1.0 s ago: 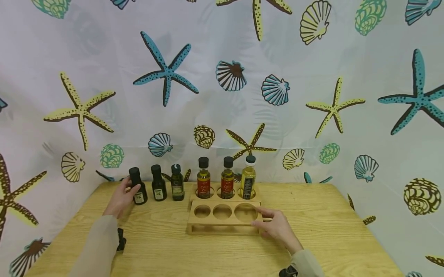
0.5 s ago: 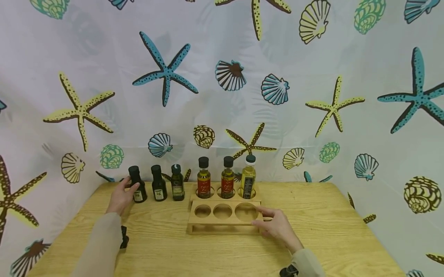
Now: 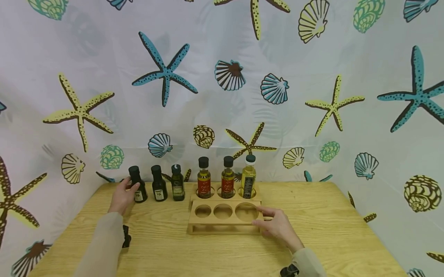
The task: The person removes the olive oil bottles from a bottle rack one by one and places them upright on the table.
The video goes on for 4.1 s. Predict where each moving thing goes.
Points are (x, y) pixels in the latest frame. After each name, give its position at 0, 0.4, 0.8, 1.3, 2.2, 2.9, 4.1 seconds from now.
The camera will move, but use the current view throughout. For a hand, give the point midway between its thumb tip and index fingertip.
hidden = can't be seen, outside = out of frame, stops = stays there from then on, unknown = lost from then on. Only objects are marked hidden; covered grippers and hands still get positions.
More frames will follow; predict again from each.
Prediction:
left hand: (132, 175) (132, 173) (127, 173) (136, 175) (171, 176) (185, 174) (196, 172)

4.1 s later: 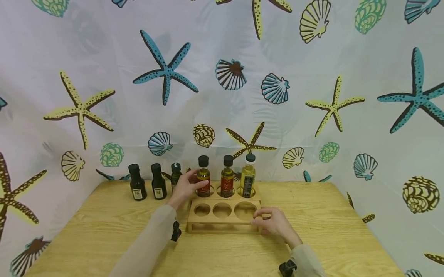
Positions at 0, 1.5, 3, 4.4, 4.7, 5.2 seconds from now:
red-labeled olive oil bottle: (203, 178) (189, 172) (172, 190) stops
left hand: (195, 170) (182, 161) (164, 178) (163, 181) (163, 181) (160, 178)

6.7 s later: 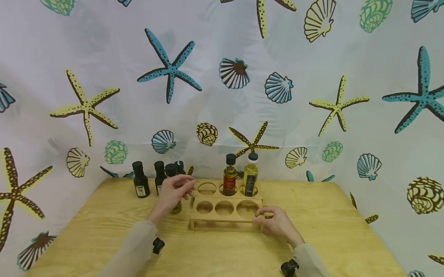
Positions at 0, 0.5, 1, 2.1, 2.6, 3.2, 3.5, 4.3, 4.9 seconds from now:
red-labeled olive oil bottle: (230, 176) (230, 176) (230, 176) (230, 176) (230, 176) (230, 176) (230, 177) (225, 169) (212, 174)
left hand: (186, 177) (198, 175) (202, 173) (212, 169) (217, 168) (220, 168) (221, 168) (213, 158) (204, 164)

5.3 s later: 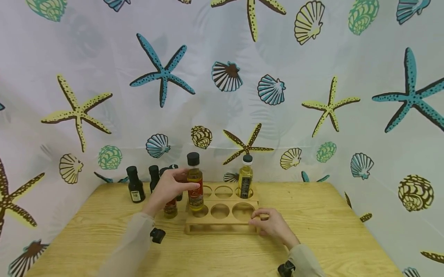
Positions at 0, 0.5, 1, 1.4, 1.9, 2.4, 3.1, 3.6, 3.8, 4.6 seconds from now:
red-labeled olive oil bottle: (195, 183) (176, 191) (162, 200) (155, 202) (146, 200) (145, 195) stops
left hand: (189, 172) (168, 180) (155, 187) (149, 187) (144, 186) (139, 182) stops

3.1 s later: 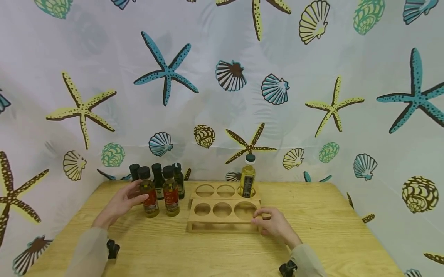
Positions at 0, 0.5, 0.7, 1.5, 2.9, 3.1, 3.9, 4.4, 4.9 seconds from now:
left hand: (142, 181) (142, 181) (142, 181) (143, 180) (184, 186) (190, 188) (203, 178) (208, 175) (216, 171)

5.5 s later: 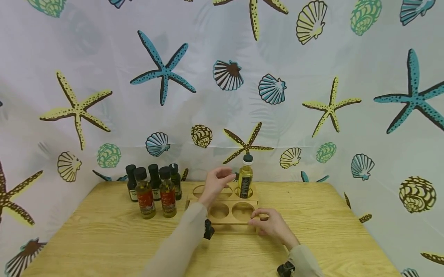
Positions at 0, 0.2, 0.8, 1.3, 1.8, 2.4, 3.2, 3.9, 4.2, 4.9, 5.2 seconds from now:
yellow olive oil bottle with black label: (246, 178) (246, 178) (245, 178) (245, 177) (245, 178) (242, 174) (226, 168) (214, 174) (207, 174) (194, 175) (190, 180)
left hand: (222, 168) (225, 168) (230, 166) (233, 167) (232, 166) (227, 161) (211, 156) (200, 159) (194, 160) (183, 160) (180, 163)

